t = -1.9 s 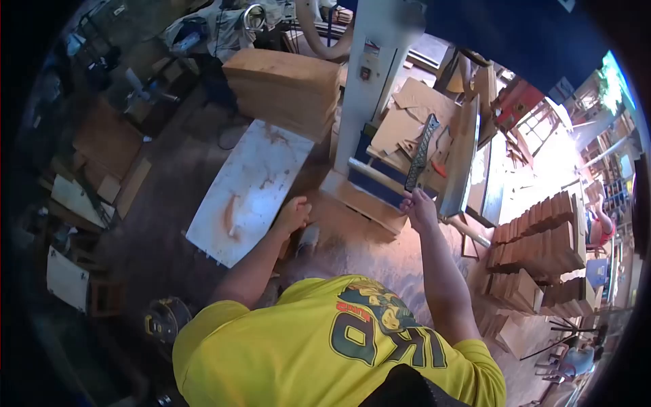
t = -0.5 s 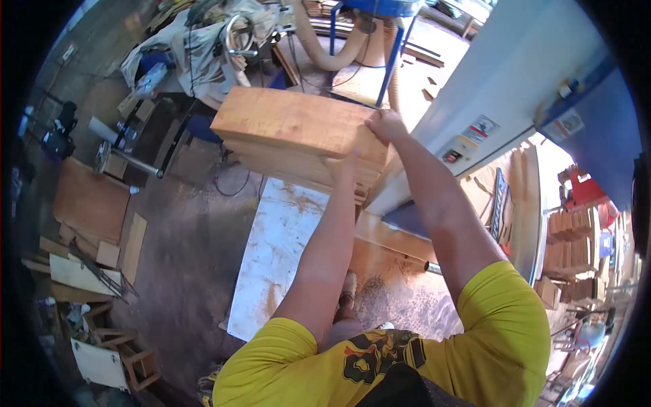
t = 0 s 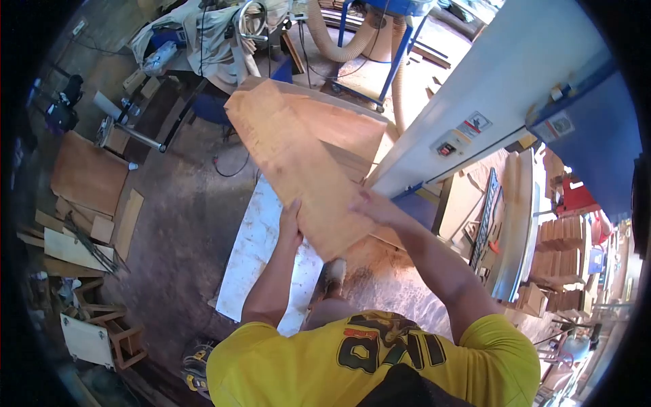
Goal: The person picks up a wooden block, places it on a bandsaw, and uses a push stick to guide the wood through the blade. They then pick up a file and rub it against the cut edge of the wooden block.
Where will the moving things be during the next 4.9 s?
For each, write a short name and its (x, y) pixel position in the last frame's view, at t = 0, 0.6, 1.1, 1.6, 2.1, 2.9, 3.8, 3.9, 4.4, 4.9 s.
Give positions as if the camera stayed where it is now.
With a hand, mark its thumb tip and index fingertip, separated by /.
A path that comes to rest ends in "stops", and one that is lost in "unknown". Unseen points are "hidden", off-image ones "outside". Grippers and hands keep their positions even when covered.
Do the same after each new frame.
thick wooden block: (297, 168) (434, 375) outside outside outside (524, 395) (520, 335) (513, 326) (515, 328) (517, 330)
left hand: (296, 199)/(301, 194) (364, 297)/(350, 278) outside/(460, 402) outside/(469, 398) (503, 373)/(503, 359) (518, 337)/(512, 315) (515, 405)/outside (509, 398)/(502, 402) (503, 361)/(498, 365) (512, 402)/(505, 405)
right hand: (348, 207)/(346, 197) (441, 375)/(457, 357) outside outside outside/(470, 406) (463, 388)/(478, 378) (462, 379)/(471, 373) (455, 382)/(463, 374) unknown

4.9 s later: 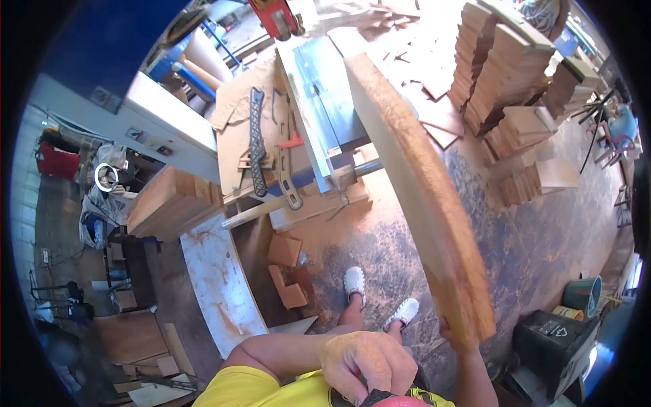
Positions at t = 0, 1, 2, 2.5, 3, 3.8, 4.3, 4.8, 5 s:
thick wooden block: (427, 193) (408, 236) (358, 202) (354, 190) (353, 177) (347, 177) (348, 173) stops
right hand: (438, 321)/(448, 301) (398, 350)/(426, 324) (376, 311)/(400, 277) (374, 304)/(394, 267) (373, 299)/(393, 254) (373, 309)/(386, 251) (373, 307)/(385, 246) (371, 301)/(383, 244) (370, 299)/(382, 241)

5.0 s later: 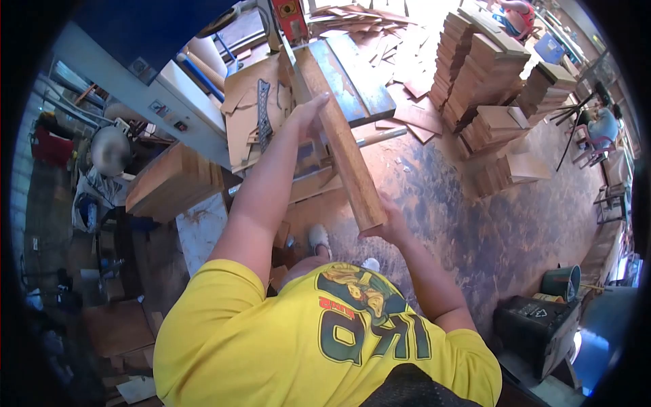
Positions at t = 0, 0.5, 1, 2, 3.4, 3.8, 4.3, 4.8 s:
thick wooden block: (340, 137) (339, 134) (339, 128) (333, 119) (328, 112) (327, 108) (326, 104) (324, 100)
left hand: (328, 95)/(327, 109) (326, 91)/(327, 106) (329, 100)/(326, 115) (328, 105)/(325, 118) (327, 105)/(326, 118) (327, 106)/(326, 120) (321, 113)/(324, 112) (332, 164)/(322, 119)
right hand: (359, 238)/(367, 189) (357, 234)/(364, 186) (356, 228)/(361, 180) (351, 214)/(355, 169) (344, 194)/(347, 151) (342, 189)/(346, 144) (339, 184)/(345, 143) (337, 177)/(341, 139)

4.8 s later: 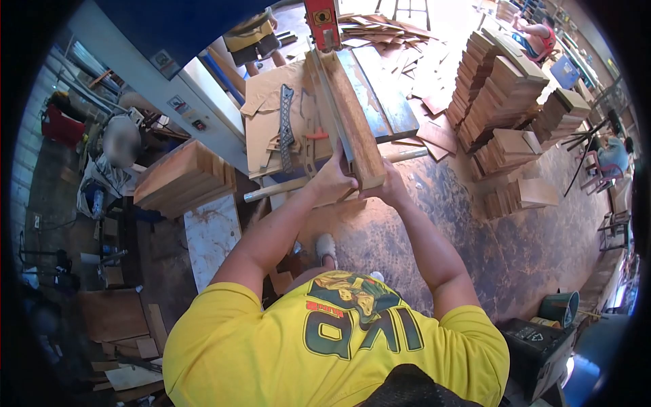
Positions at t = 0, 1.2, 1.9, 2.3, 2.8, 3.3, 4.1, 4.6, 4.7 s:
thick wooden block: (353, 117) (350, 111) (349, 105) (350, 107) (347, 101) (343, 96) stops
left hand: (358, 184)/(349, 135) (372, 179)/(337, 137) (370, 171)/(337, 137) (370, 168)/(338, 136) (367, 166)/(337, 137) (366, 158)/(338, 138) (365, 154)/(339, 139) (296, 138)/(281, 135) (297, 139)/(280, 136)
right hand: (359, 196)/(366, 158) (359, 175)/(364, 144) (356, 171)/(361, 138) (362, 171)/(359, 144) (370, 166)/(369, 154) (369, 158)/(368, 145) (367, 151)/(372, 150) stops

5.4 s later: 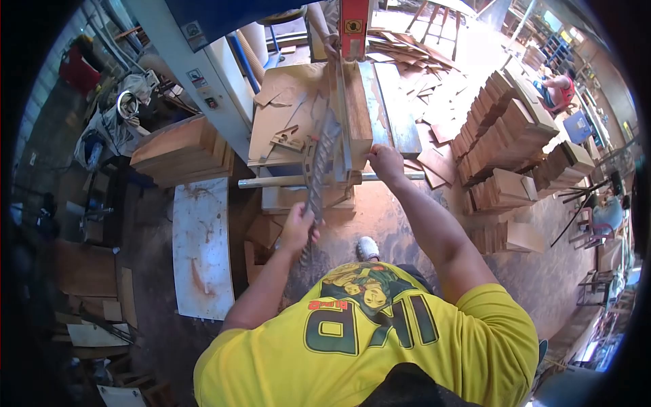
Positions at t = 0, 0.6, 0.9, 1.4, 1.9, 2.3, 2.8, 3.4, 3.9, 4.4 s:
thick wooden block: (356, 105) (357, 105) (358, 104) (357, 102) (357, 99) (355, 96) (355, 93) (356, 92) stops
black lattice push stick: (317, 183) (327, 207) (326, 202) (324, 195) (326, 190) (328, 187) (331, 185) (335, 182) (336, 176) (335, 174)
left hand: (310, 209)/(312, 208) (325, 237)/(325, 232) (319, 232)/(321, 228) (317, 223)/(320, 225) (322, 216)/(323, 225) (324, 212)/(326, 220) (329, 206)/(331, 214) (334, 202)/(336, 209) (335, 196)/(337, 202) (335, 191)/(338, 198)
right hand: (366, 156)/(370, 155) (364, 153)/(369, 153) (364, 152)/(368, 151) (363, 148)/(368, 149) (363, 143)/(368, 144) (362, 139)/(368, 141) (360, 134)/(366, 137) (378, 184)/(380, 179) (425, 267)/(431, 263) (425, 247)/(429, 241)

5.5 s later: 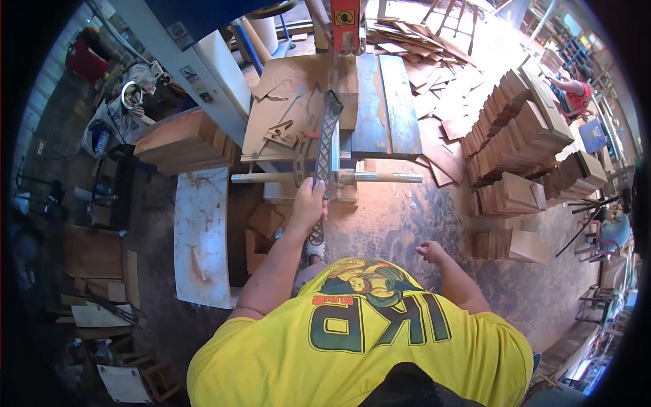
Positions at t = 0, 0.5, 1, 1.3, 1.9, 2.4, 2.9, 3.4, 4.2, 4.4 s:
thick wooden block: (347, 78) (349, 77) (348, 74) (348, 72) (349, 73) (348, 72) (347, 72) (347, 69) (343, 63) (330, 64)
black lattice push stick: (323, 163) (323, 157) (323, 150) (324, 147) (323, 139) (323, 134) (324, 130) (324, 127) (311, 127) (279, 188)
left hand: (322, 181)/(324, 189) (323, 173)/(325, 180) (323, 164)/(325, 173) (322, 161)/(324, 168) (323, 152)/(325, 159) (323, 145)/(327, 152) (324, 140)/(327, 145) (325, 138)/(327, 142) (308, 131)/(310, 139) (280, 200)/(282, 208)
right hand: (414, 249)/(421, 247) (413, 252)/(419, 249) (413, 252)/(419, 249) (412, 253)/(418, 250) (414, 256)/(421, 255) (413, 256)/(419, 255) (415, 258)/(420, 256) (413, 263)/(418, 263) (415, 280)/(416, 281) (406, 291)/(408, 292)

